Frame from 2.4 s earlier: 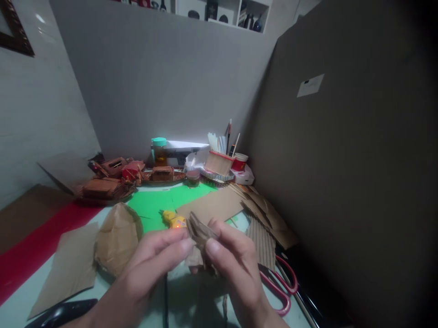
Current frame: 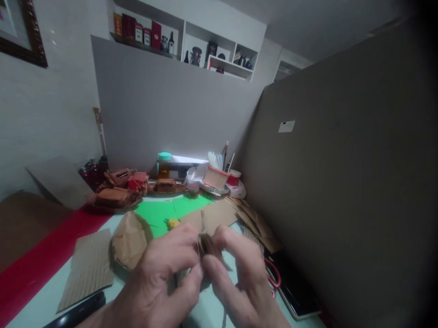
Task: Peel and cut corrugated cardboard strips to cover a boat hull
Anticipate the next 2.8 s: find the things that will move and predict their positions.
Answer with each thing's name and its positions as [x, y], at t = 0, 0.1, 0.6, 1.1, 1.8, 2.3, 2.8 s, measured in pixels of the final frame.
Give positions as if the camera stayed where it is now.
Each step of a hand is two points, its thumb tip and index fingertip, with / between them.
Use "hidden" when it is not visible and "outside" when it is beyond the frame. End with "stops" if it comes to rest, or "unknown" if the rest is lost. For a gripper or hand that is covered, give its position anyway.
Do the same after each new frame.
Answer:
corrugated cardboard strip: [205, 248] [206, 248] [204, 248] [204, 246] [191, 219] [169, 200] hidden
smooth brown paper liner: hidden hidden hidden [212, 223] [211, 203] [239, 180] [248, 174]
left hand: [208, 258]/[209, 298] [208, 258]/[210, 299] [218, 251]/[213, 283] [200, 229]/[220, 227] [183, 209]/[186, 196] [141, 199]/[139, 187] unknown
right hand: [206, 260]/[222, 278] [211, 259]/[218, 281] [202, 263]/[199, 275] [217, 223]/[219, 249] [221, 187]/[221, 209] [259, 166]/[255, 174] [278, 162]/[275, 170]

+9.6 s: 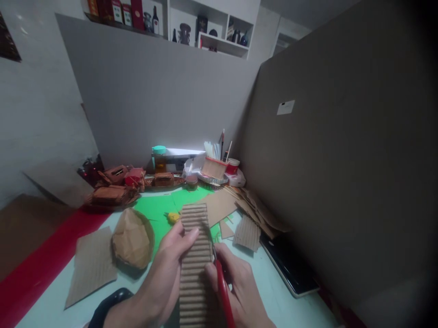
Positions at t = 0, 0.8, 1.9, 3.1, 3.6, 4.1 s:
corrugated cardboard strip: [196, 272] [203, 283] [200, 309] [208, 264] [182, 229] [171, 232]
red-handled scissors: [220, 275] [227, 287] [266, 313] [297, 327] [259, 311] [259, 317]
left hand: [201, 226]/[203, 219] [210, 236]/[212, 228] [224, 257]/[235, 253] [207, 243]/[211, 245] [210, 243]/[213, 249] [216, 252]/[205, 301]
right hand: [206, 263]/[203, 267] [211, 277]/[217, 281] [247, 309]/outside outside [247, 310]/[243, 310] outside/[241, 313]

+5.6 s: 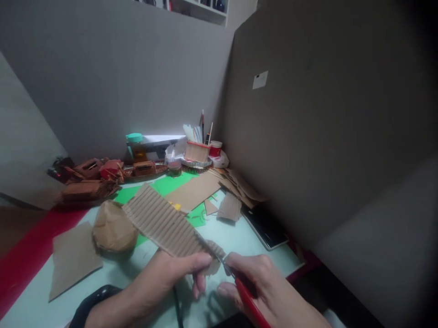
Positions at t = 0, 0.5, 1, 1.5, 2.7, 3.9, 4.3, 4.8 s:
corrugated cardboard strip: [171, 228] [185, 230] [188, 235] [188, 234] [145, 200] [170, 226] [171, 207] [161, 219]
red-handled scissors: [237, 282] [241, 291] [242, 291] [243, 291] [244, 261] [229, 234] [192, 225] [188, 217]
left hand: [214, 251]/[205, 284] [210, 240]/[209, 254] [209, 238]/[209, 238] [201, 233]/[205, 227] [161, 201]/[160, 185] [175, 202]/[178, 192] [175, 199]/[170, 182] [160, 186]/[158, 175]
right hand: [220, 291]/[229, 299] [220, 297]/[228, 299] [223, 290]/[240, 305] [222, 289]/[250, 307] [234, 271]/[235, 248] [216, 247]/[213, 236] [167, 216]/[175, 215] [167, 226]/[172, 214]

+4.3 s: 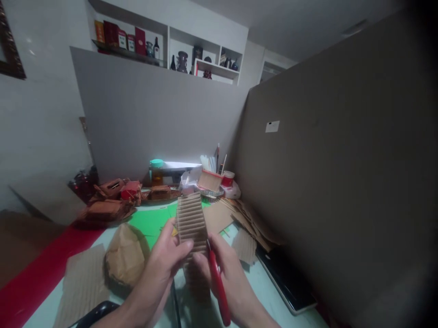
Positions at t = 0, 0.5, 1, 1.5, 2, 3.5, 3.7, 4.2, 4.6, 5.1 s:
corrugated cardboard strip: [194, 242] [182, 254] [187, 255] [186, 255] [188, 258] [187, 267] [189, 270] [185, 272] [185, 275] [168, 280]
red-handled scissors: [214, 266] [206, 255] [204, 262] [204, 262] [205, 263] [208, 263] [211, 263] [217, 262] [217, 262] [221, 265]
left hand: [199, 234]/[193, 214] [186, 219]/[181, 205] [190, 221]/[186, 208] [188, 223]/[185, 208] [189, 225]/[186, 210] [191, 228]/[193, 222] [195, 231]/[199, 222] [194, 226]/[200, 220] [199, 233]/[207, 227] [197, 239]/[212, 233]
right hand: [192, 253]/[196, 251] [187, 263]/[189, 249] [189, 267]/[191, 259] [193, 265]/[191, 258] [194, 264]/[194, 258] [196, 263]/[199, 264] [199, 264]/[202, 265] [205, 259]/[213, 269] [205, 260]/[210, 265] [206, 271]/[214, 270]

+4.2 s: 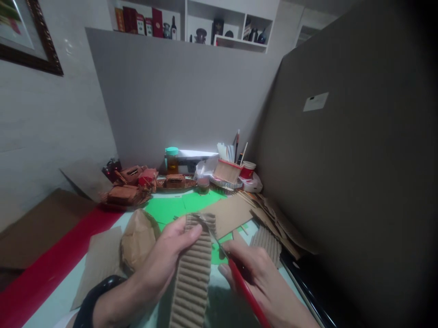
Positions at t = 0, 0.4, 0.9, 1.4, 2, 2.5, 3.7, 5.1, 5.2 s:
corrugated cardboard strip: [193, 275] [193, 279] [171, 286] [154, 296] [195, 211] hidden [150, 210] [195, 239] [198, 241]
red-handled scissors: [233, 268] [233, 268] [238, 273] [241, 276] [252, 243] [225, 255] [232, 266] [261, 296] [266, 301]
left hand: [206, 222]/[213, 216] [211, 231]/[222, 225] [208, 239]/[227, 233] [209, 253]/[219, 248] [182, 203]/[179, 209] unknown
right hand: [218, 263]/[227, 275] [218, 264]/[223, 269] [218, 279]/[228, 277] [222, 276]/[233, 287] [239, 226]/[235, 244] [210, 248]/[210, 259] [212, 266]/[227, 276] [241, 310]/[249, 303] [244, 308]/[256, 316]

